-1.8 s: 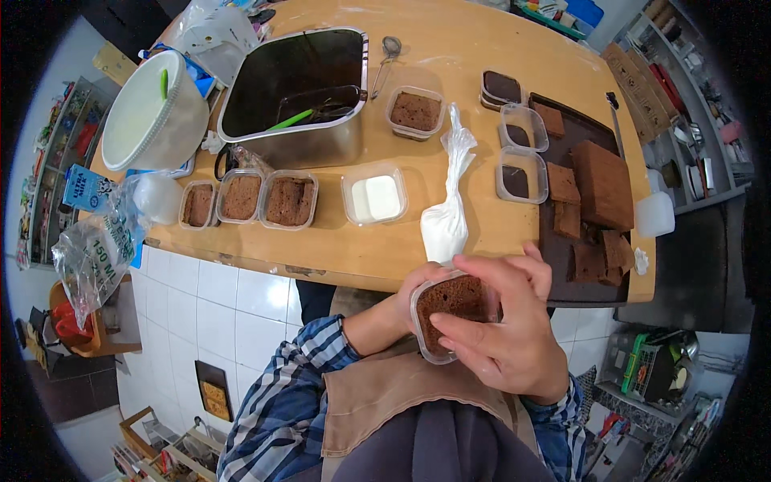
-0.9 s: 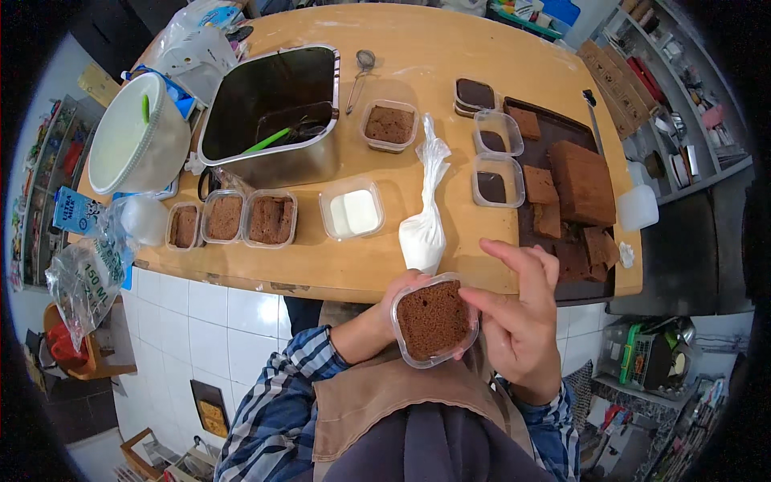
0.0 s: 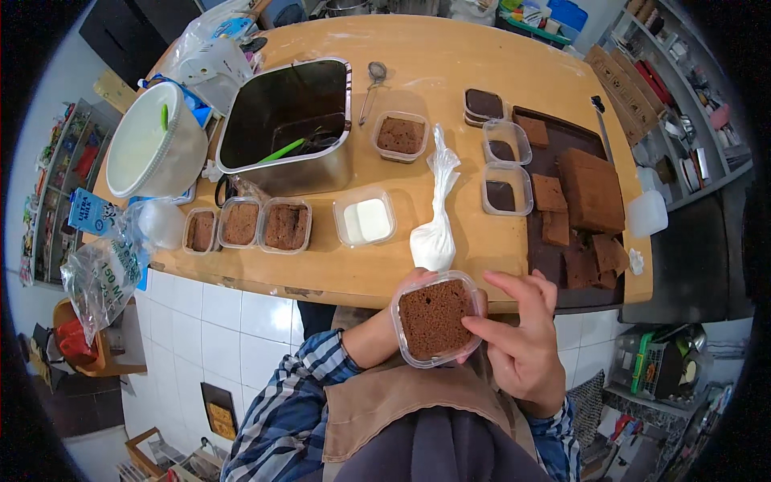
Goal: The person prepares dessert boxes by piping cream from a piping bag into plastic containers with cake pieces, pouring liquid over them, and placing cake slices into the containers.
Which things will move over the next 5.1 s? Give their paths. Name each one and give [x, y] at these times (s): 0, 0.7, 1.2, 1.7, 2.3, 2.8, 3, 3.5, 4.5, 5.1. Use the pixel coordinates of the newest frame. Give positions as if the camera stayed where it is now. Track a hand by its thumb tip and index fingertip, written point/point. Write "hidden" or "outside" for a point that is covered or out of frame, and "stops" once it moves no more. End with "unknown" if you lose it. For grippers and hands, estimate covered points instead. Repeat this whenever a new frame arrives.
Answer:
clear plastic container filled with cake: [437, 318] [433, 315] [423, 327] [320, 293] [329, 282] [404, 295] [418, 297] [425, 295] [423, 298] [423, 302]
clear plastic container of milk: [365, 218] [365, 218] [365, 218] [368, 219] [383, 208] [399, 241] [401, 246] [414, 244] [403, 248] [398, 252]
left hand: [426, 265]/[481, 313] [422, 262]/[459, 282] [406, 276]/[460, 292] [278, 304]/[327, 255] [284, 265]/[333, 247] [363, 239]/[418, 228] [377, 239]/[427, 227] [389, 240]/[440, 230] [386, 238]/[437, 226] [383, 237]/[435, 223]
right hand: [497, 337]/[477, 320] [453, 368]/[428, 347] [447, 339]/[430, 298] [397, 213]/[404, 194] [418, 201]/[414, 190] [459, 223]/[454, 191] [462, 232]/[459, 195] [476, 239]/[473, 205] [475, 245]/[472, 210] [474, 245]/[468, 212]

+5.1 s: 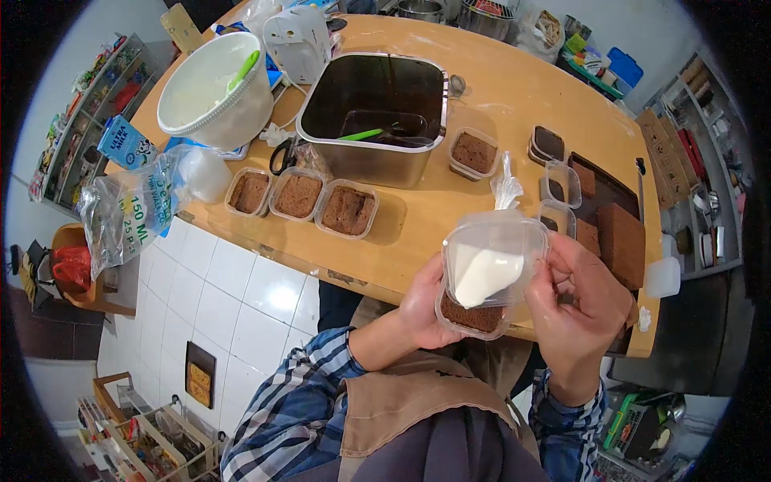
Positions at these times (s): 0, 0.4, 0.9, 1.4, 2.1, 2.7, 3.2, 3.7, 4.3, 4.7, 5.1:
clear plastic container filled with cake: [472, 313] [472, 311] [469, 308] [469, 308] [454, 296] [451, 304] [460, 303] [462, 310] [475, 322] stops
clear plastic container of milk: [493, 261] [502, 244] [520, 240] [518, 239] [525, 263] [504, 279] [531, 259] [530, 251] [506, 245] stops
left hand: [449, 244]/[499, 243] [452, 256]/[502, 266] [452, 257]/[499, 270] [447, 255]/[500, 270] [435, 251]/[480, 253] [439, 254]/[488, 254] [444, 258]/[490, 262] [444, 257]/[494, 269] [459, 272]/[503, 286] [460, 272]/[505, 289] [457, 270]/[503, 282]
right hand: [545, 270]/[552, 241] [551, 252]/[556, 223] [559, 250]/[570, 222] [558, 251]/[568, 224] [570, 276]/[580, 248] [549, 290]/[564, 263] [576, 273]/[586, 248] [569, 265]/[579, 239] [552, 258]/[558, 230] stops

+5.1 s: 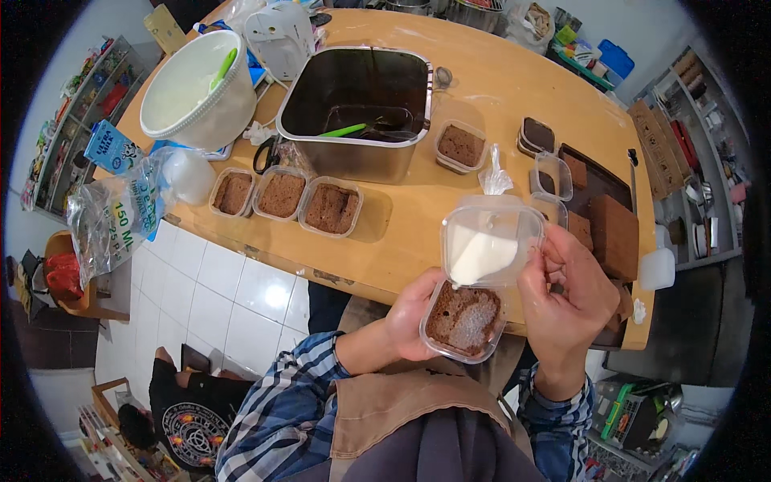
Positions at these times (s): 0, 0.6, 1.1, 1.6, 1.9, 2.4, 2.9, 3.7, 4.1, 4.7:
clear plastic container filled with cake: [463, 319] [458, 324] [450, 317] [419, 303] [349, 291] [363, 285] [392, 302] [480, 102] [479, 109] [479, 109]
clear plastic container of milk: [490, 242] [476, 268] [472, 268] [463, 231] [437, 212] [428, 202] stops
left hand: [446, 267]/[493, 279] [434, 257]/[486, 259] [424, 251]/[478, 251] [384, 256]/[436, 263] [284, 275]/[363, 255] [304, 262]/[377, 253] [349, 262]/[397, 261] [323, 260]/[316, 250] [320, 256]/[314, 248] [371, 297]/[348, 254]
right hand: [538, 255]/[544, 226] [526, 281]/[537, 253] [518, 284]/[532, 255] [501, 236]/[500, 214] [468, 213]/[466, 203] [431, 269]/[450, 206] [402, 336]/[386, 252] [474, 119]/[485, 75] [535, 95]/[540, 52] [566, 232]/[570, 238]

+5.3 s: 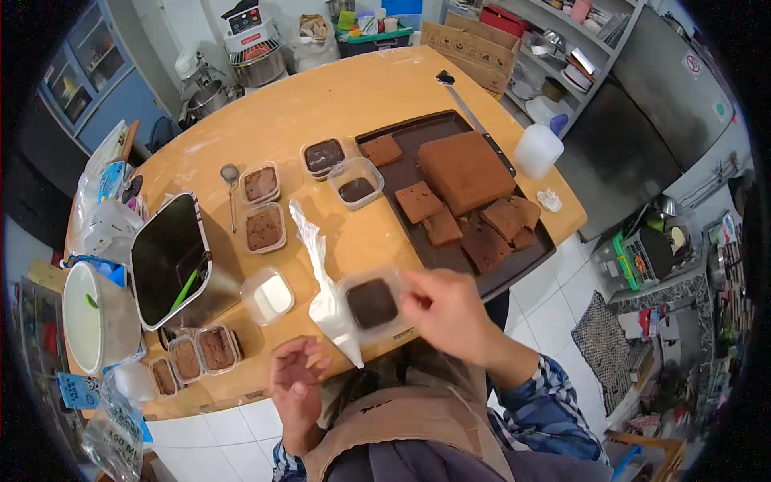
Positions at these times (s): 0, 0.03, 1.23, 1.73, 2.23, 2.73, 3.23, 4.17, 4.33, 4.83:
clear plastic container with chocolate base: [373, 302] [369, 313] [348, 346] [349, 347] [377, 344] [384, 340] [389, 335] [384, 331] [384, 331] [372, 345]
square chocolate cake slice: [484, 247] [484, 247] [484, 247] [475, 245] [470, 275] [393, 342] [384, 339] [370, 337] [368, 336] [359, 348]
left hand: [295, 381]/[289, 344] [300, 385]/[299, 338] [335, 369]/[323, 326] [337, 369]/[324, 327] [363, 366]/[348, 324] [379, 370]/[361, 317] [383, 365]/[361, 314] [381, 366]/[354, 315] [381, 364]/[353, 315] [345, 376]/[346, 315]
right hand: [408, 295]/[407, 278] [406, 306]/[402, 286] [491, 262]/[509, 245] [483, 265]/[494, 252] [491, 272]/[492, 252] [415, 332]/[408, 300] [401, 332]/[390, 307] [393, 321]/[389, 299] [393, 326]/[386, 305] [400, 341]/[391, 313]

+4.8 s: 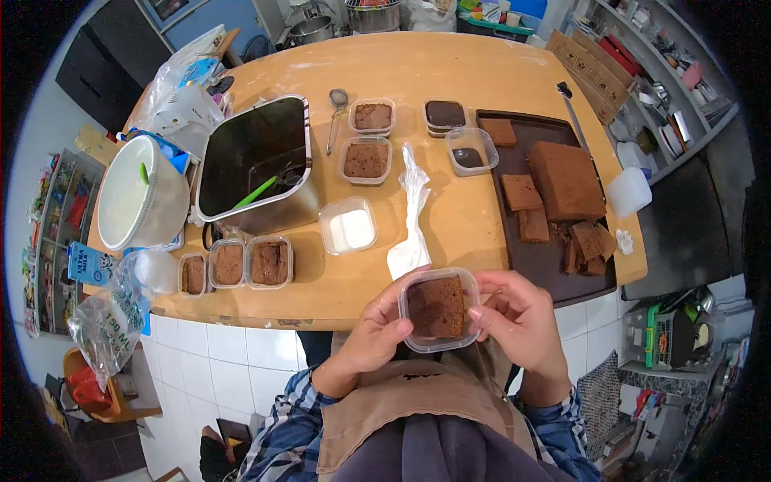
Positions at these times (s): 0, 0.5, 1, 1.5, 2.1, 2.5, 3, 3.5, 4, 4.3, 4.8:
clear plastic container with chocolate base: [438, 310] [407, 308] [420, 295] [433, 290] [445, 290] [450, 295] [452, 303] [453, 314] [442, 328] stops
square chocolate cake slice: [436, 307] [408, 313] [419, 301] [428, 294] [440, 294] [444, 299] [445, 307] [446, 317] [437, 326] stops
left hand: [415, 330]/[427, 270] [359, 324]/[429, 273] [366, 276]/[432, 266] [395, 253]/[452, 274] [417, 255]/[461, 284] [421, 255]/[468, 292] [427, 261]/[468, 305] [429, 273]/[470, 309] [419, 275]/[463, 303] [426, 282]/[467, 310] [418, 278]/[467, 314]
right hand: [476, 313]/[476, 283] [476, 318]/[479, 299] [448, 335]/[442, 314] [443, 332]/[440, 295] [457, 324]/[471, 269] [458, 321]/[469, 268] [454, 327]/[457, 275] [450, 349]/[448, 294] [459, 343]/[437, 313] [445, 343]/[426, 317] [482, 332]/[465, 305]

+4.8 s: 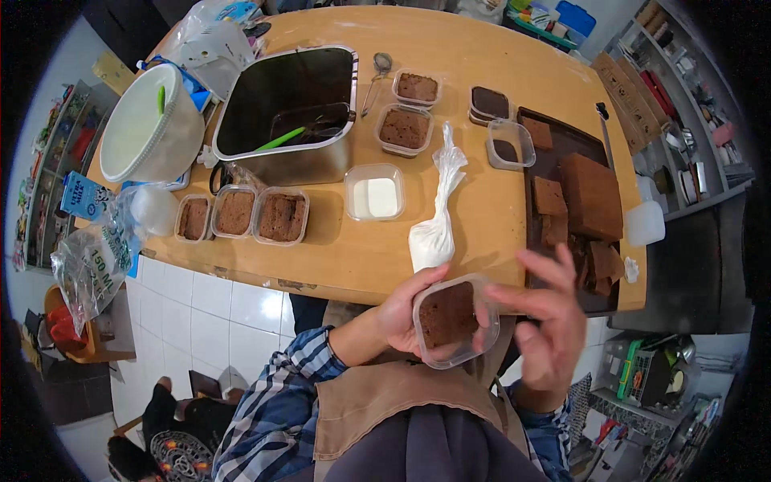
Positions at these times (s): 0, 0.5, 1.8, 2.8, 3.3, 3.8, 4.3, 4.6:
clear plastic container with chocolate base: [455, 321] [453, 316] [473, 311] [455, 296] [436, 287] [414, 283] [378, 276] [375, 274]
square chocolate cake slice: [448, 315] [446, 310] [459, 308] [447, 292] [430, 283] [409, 279] [377, 273] [378, 271]
narrow chocolate cake strip: [584, 271] [584, 271] [584, 271] [581, 270] [553, 275] stops
left hand: [439, 261]/[482, 307] [432, 263]/[475, 295] [472, 370]/[480, 263] [426, 323]/[454, 255] [389, 299]/[446, 243] [351, 279]/[428, 237] [320, 255]/[395, 235] [323, 253]/[394, 235]
right hand: [507, 328]/[497, 297] [507, 323]/[490, 288] [508, 344]/[495, 314] [584, 284]/[591, 283] [569, 281]/[579, 278] [592, 267]/[596, 262] [592, 278]/[610, 265] [602, 268]/[617, 260]

